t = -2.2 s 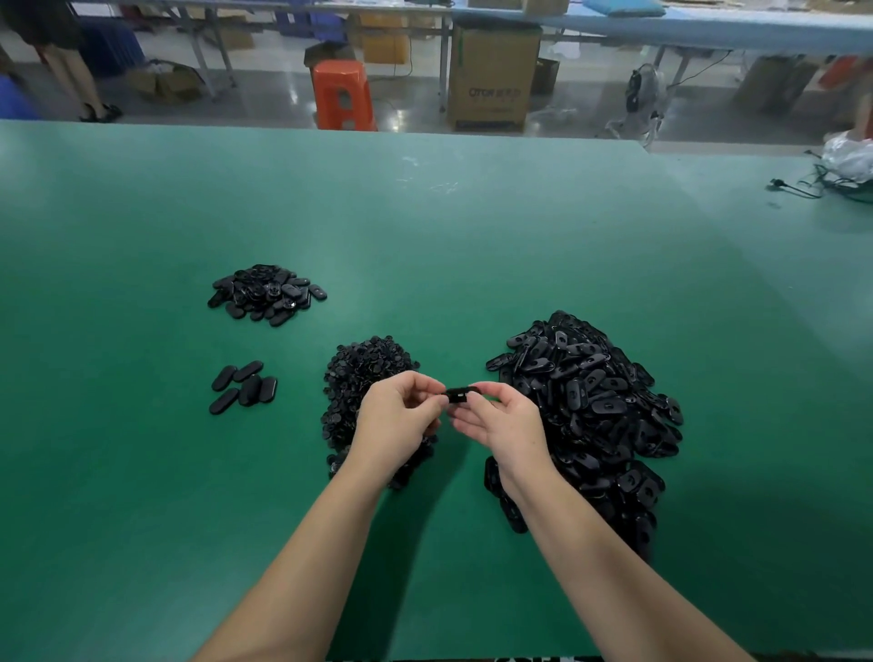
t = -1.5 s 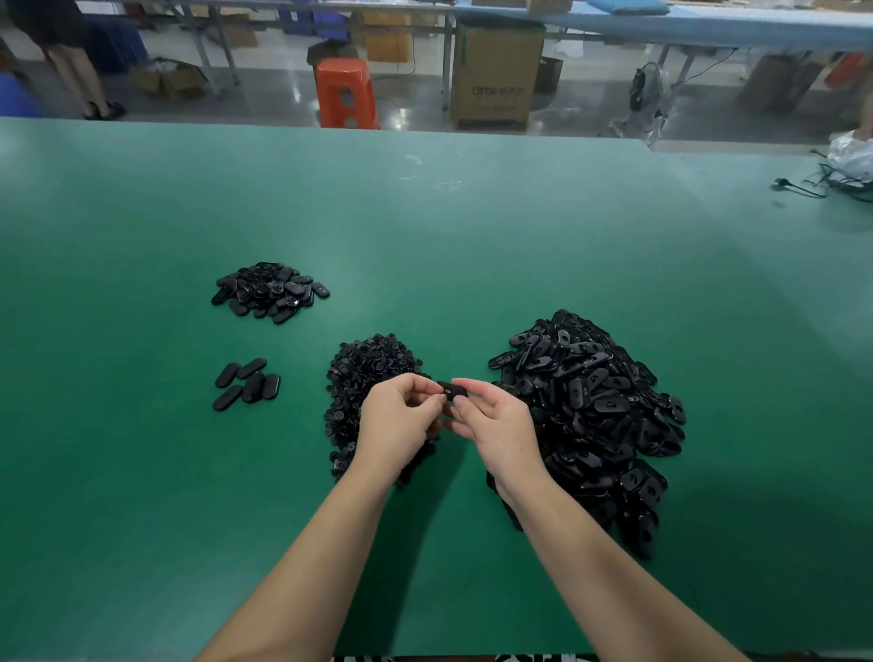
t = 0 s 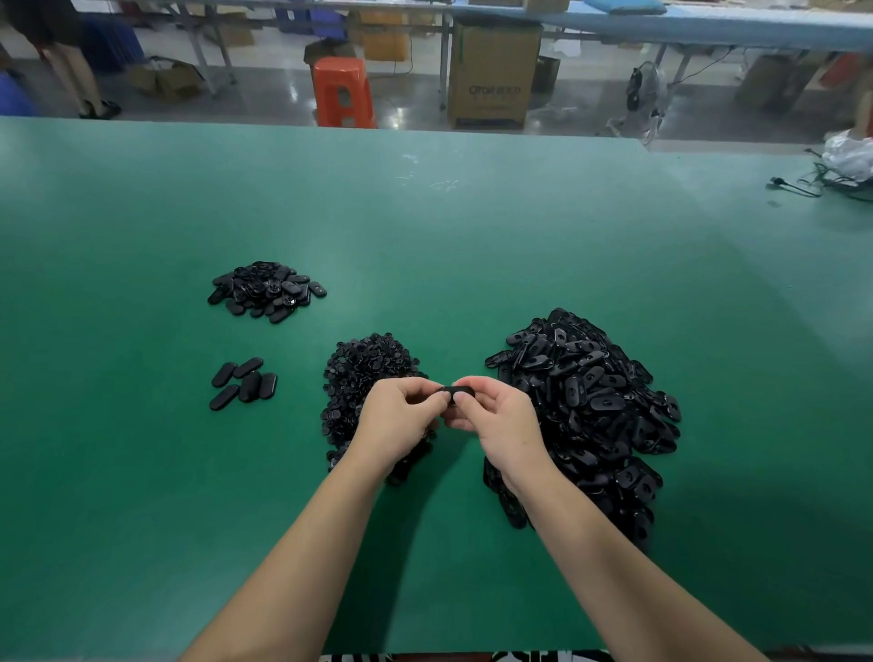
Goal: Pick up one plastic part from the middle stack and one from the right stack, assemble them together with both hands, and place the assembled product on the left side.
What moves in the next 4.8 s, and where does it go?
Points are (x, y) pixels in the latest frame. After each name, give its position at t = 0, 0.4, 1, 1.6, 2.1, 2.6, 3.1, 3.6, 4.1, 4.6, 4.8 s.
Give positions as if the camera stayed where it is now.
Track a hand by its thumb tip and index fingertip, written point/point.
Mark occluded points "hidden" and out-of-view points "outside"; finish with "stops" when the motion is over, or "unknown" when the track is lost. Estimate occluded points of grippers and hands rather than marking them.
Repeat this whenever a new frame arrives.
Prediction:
black oval plastic shell: (458, 392) (457, 395) (457, 404) (462, 400) (453, 400) (400, 392) (281, 386) hidden hidden hidden (271, 382)
black oval plastic shell: hidden hidden hidden hidden hidden hidden hidden hidden (499, 397) (469, 385) (459, 396)
left hand: (445, 397)/(453, 399) (445, 398)/(445, 409) (447, 409)/(441, 420) (445, 401)/(448, 418) (445, 408)/(450, 395) (405, 395)/(403, 377) (279, 389)/(270, 387) (280, 393)/(282, 382) (284, 398)/(286, 390) (298, 397)/(303, 383) (354, 389)/(354, 385)
right hand: (458, 399)/(450, 393) (457, 403)/(449, 396) (459, 410)/(446, 407) (458, 403)/(453, 401) (466, 400)/(450, 386) (464, 392)/(459, 374) (498, 392)/(499, 387) (495, 397)/(502, 382) (499, 394)/(502, 390) (477, 391)/(465, 381) (465, 397)/(456, 391)

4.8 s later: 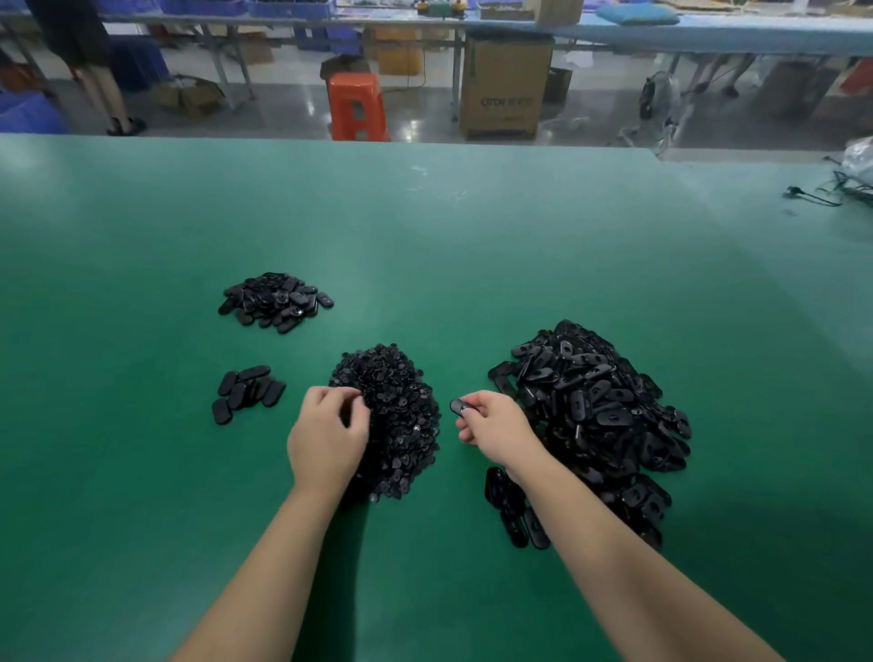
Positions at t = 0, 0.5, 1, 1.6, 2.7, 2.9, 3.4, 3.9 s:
left hand: (356, 400)/(357, 396) (388, 404)/(388, 405) (377, 397)/(377, 401) (374, 388)/(378, 394) (433, 403)/(440, 400) (437, 402)/(446, 403) (433, 403)/(442, 402) (451, 404)/(448, 391)

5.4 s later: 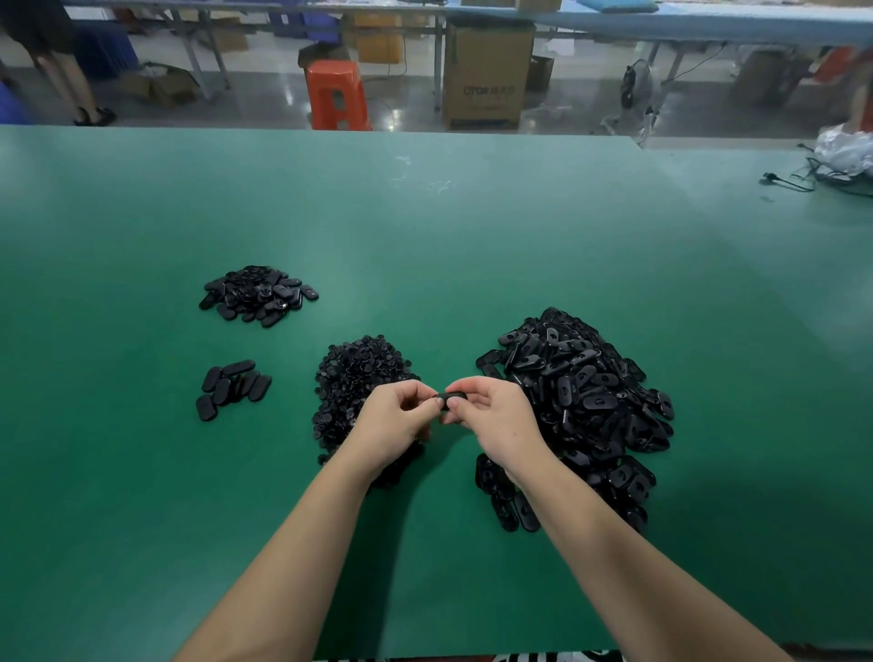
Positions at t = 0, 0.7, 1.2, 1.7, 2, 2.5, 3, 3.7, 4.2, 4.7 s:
black oval plastic shell: (452, 397) (453, 397) (456, 396) (351, 381) hidden hidden hidden (242, 402) stops
black oval plastic shell: hidden hidden hidden hidden hidden (473, 402) (468, 405) (447, 409) (461, 401) (447, 403)
left hand: (439, 402)/(438, 412) (442, 405)/(434, 419) (437, 397)/(446, 399) (359, 382)/(357, 386) (236, 393)/(235, 387) (272, 399)/(279, 386) (272, 406)/(274, 388) (283, 409)/(289, 392) (284, 405)/(289, 390) (395, 397)/(381, 397)
right hand: (453, 407)/(447, 396) (446, 403)/(442, 390) (454, 399)/(445, 396) (464, 396)/(465, 380) (476, 404)/(480, 388) (470, 405)/(477, 392) (467, 405)/(464, 402) (444, 416)/(444, 394) (461, 407)/(464, 386) (452, 409)/(446, 393)

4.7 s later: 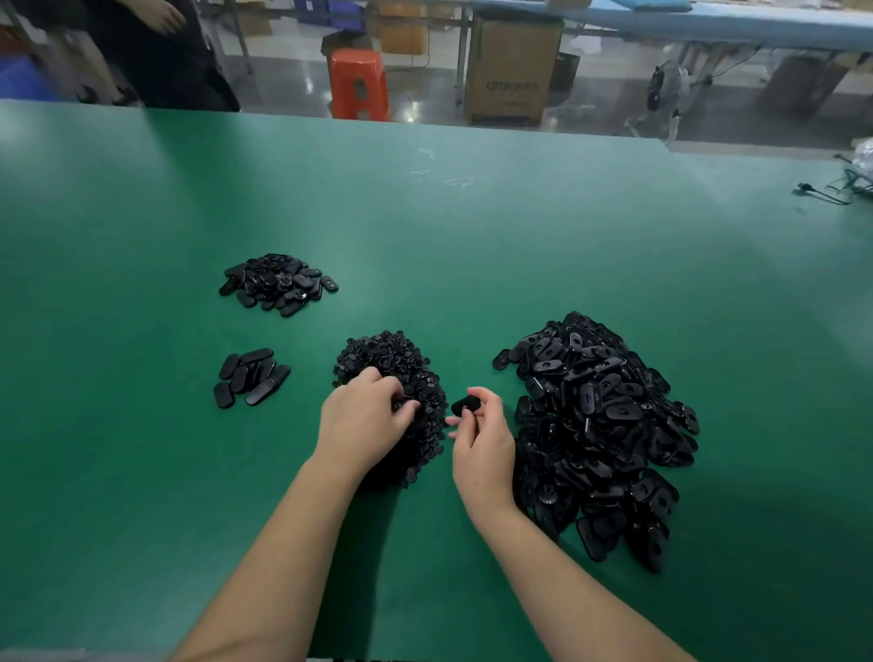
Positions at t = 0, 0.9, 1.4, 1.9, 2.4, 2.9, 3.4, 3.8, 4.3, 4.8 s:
left hand: (414, 396)/(399, 395) (397, 388)/(402, 389) (386, 386)/(391, 382) (392, 383)/(403, 385) (425, 400)/(430, 392) (442, 402)/(442, 399) (447, 402)/(451, 402) (455, 406)/(452, 391) (453, 408)/(458, 407) (449, 409)/(453, 412)

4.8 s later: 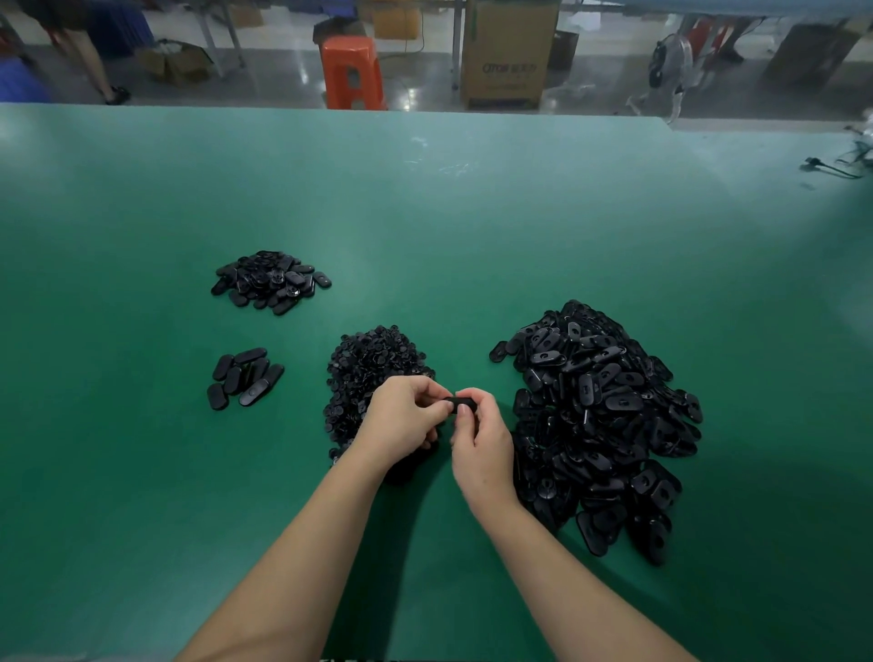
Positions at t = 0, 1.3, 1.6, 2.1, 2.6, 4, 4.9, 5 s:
black oval plastic shell: (461, 403) (449, 399) (299, 366) (258, 376) stops
black oval plastic shell: (499, 351) (499, 351) (499, 351) (499, 351) (493, 352) (466, 402) (459, 410) (454, 410)
left hand: (445, 403)/(448, 406) (439, 403)/(438, 403) (294, 369)/(297, 372) (318, 396)/(319, 382) (333, 391)/(331, 396) (329, 388)/(332, 387) (368, 376)/(372, 372) (366, 376)/(372, 377)
right hand: (462, 407)/(456, 400) (466, 405)/(458, 391) (461, 408)/(451, 396) (452, 391)/(447, 380) (499, 350)/(487, 341) (476, 406)/(466, 391) (454, 404)/(458, 418) (453, 404)/(454, 416)

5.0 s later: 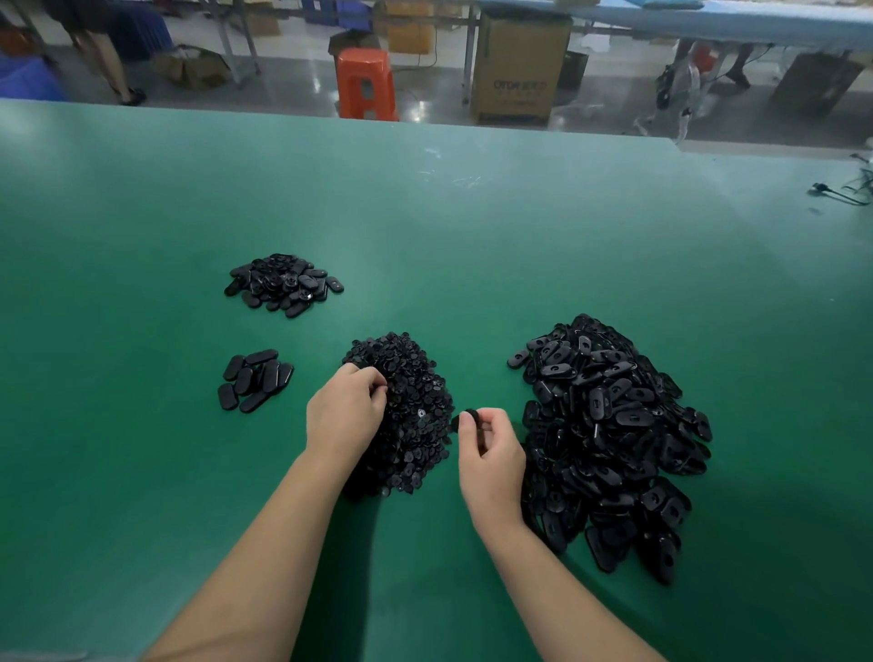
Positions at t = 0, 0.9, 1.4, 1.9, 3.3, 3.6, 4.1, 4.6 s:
small black plastic insert: hidden (414, 371) (425, 379) (451, 401) hidden hidden hidden hidden
left hand: (377, 382)/(383, 383) (406, 380)/(412, 368) (418, 388)/(421, 381) (442, 404)/(448, 402) (459, 412)/(468, 411) (462, 414)/(471, 412) (461, 414)/(472, 412) (452, 421)/(459, 424)
right hand: (465, 414)/(466, 425) (478, 419)/(472, 409) (481, 421)/(472, 410) (479, 419)/(471, 407) (475, 421)/(478, 411) (480, 423)/(481, 412) (478, 423)/(472, 413) (468, 425)/(463, 416)

